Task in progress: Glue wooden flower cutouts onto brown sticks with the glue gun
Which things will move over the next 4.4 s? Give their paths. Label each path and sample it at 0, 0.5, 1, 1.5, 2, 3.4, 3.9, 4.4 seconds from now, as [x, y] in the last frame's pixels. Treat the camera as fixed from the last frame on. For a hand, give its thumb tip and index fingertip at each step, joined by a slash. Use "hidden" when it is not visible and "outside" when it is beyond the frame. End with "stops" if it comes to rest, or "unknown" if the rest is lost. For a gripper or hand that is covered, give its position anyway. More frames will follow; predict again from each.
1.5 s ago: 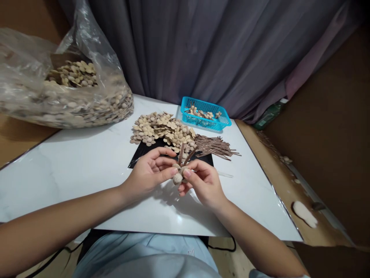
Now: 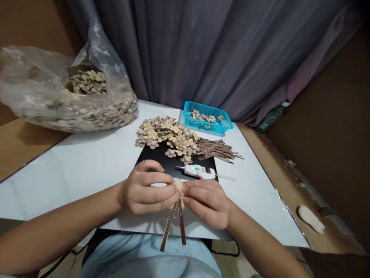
beige flower cutout with two brown sticks: [179, 193] [179, 192] [179, 189] [181, 184] [179, 184] hidden hidden hidden
left hand: [173, 193]/[180, 204] [173, 199]/[171, 202] [173, 195]/[173, 201] [180, 179]/[179, 183] [180, 168]/[182, 170] [172, 181]/[171, 163] [139, 147]/[147, 164] [158, 148]/[159, 139]
right hand: [189, 202]/[183, 209] [188, 201]/[185, 203] [187, 195]/[182, 194] [183, 178]/[186, 185] [179, 178]/[183, 185] [176, 184]/[172, 175] [199, 175]/[194, 184] [199, 191]/[216, 201]

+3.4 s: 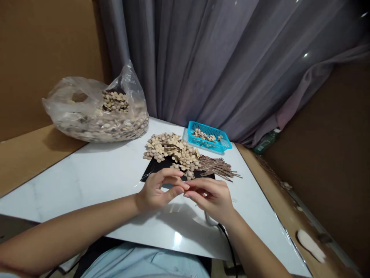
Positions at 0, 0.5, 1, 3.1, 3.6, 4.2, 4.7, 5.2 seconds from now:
white glue gun with orange trigger: [209, 212] [209, 212] [209, 212] [209, 212] [209, 212] [208, 194] [221, 179] [207, 195]
left hand: [182, 191]/[182, 175] [161, 160]/[163, 175] [166, 161]/[166, 153] unknown
right hand: [186, 195]/[183, 186] [206, 188]/[201, 196] [202, 207]/[218, 218] [180, 227]/[185, 217] [180, 218]/[187, 215] [208, 209]/[219, 221] [212, 194]/[208, 185] [200, 206]/[195, 205]

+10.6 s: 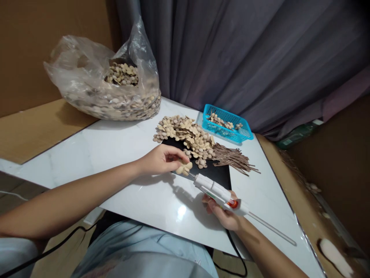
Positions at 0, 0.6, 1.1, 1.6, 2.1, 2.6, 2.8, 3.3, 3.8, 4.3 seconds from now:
white glue gun with orange trigger: [221, 196] [220, 195] [220, 194] [220, 194] [223, 195] [222, 193] [221, 193] [229, 197] [224, 183] [220, 184]
left hand: [183, 166]/[189, 163] [181, 165]/[188, 163] [181, 164]/[187, 162] [183, 160]/[186, 157] [181, 163]/[187, 161] [180, 165]/[188, 164] [180, 165]/[188, 165] [180, 165]/[188, 165] [180, 160]/[186, 159] [183, 162]/[188, 156]
right hand: [209, 200]/[205, 203] [209, 200]/[204, 204] [210, 201]/[202, 204] [210, 202]/[202, 204] [211, 203]/[202, 203] [210, 201]/[202, 202] [210, 201]/[203, 202] [220, 207]/[207, 204] [224, 176]/[232, 195] [219, 177]/[227, 194]

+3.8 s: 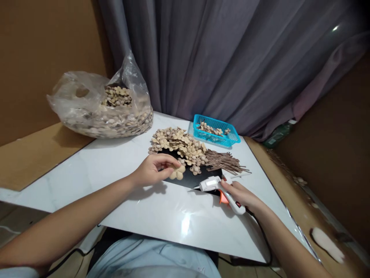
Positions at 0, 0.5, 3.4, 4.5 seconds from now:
white glue gun with orange trigger: [219, 186] [216, 188] [230, 194] [230, 194]
beige flower cutout: [177, 171] [180, 169] [182, 173] [196, 170]
left hand: [175, 169]/[180, 167] [177, 170]/[181, 164] [180, 172]/[181, 158] [193, 172]/[189, 175]
right hand: [217, 180]/[227, 197] [213, 181]/[222, 196] [228, 163]/[226, 159] [218, 167]/[218, 167]

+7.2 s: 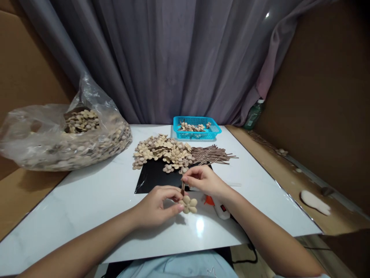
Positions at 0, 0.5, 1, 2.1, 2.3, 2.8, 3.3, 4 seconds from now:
beige flower cutout: [188, 205] [188, 218] [188, 204] [188, 203] [188, 204] [187, 206] [176, 178] [177, 187]
flat brown stick: [183, 188] [186, 185] [180, 190] [180, 188] [180, 188] [186, 180] [194, 180] [177, 198]
left hand: [184, 207]/[185, 208] [182, 217]/[186, 214] [182, 206]/[186, 204] [181, 205]/[184, 205] [182, 206]/[186, 207] [180, 207]/[186, 205] [175, 180]/[172, 185] [175, 189]/[174, 192]
right hand: [182, 179]/[182, 182] [188, 171]/[187, 177] [184, 180]/[182, 184] [181, 182]/[179, 187] [182, 179]/[180, 184] [190, 165]/[190, 170] [201, 170]/[200, 176] [186, 194]/[177, 192]

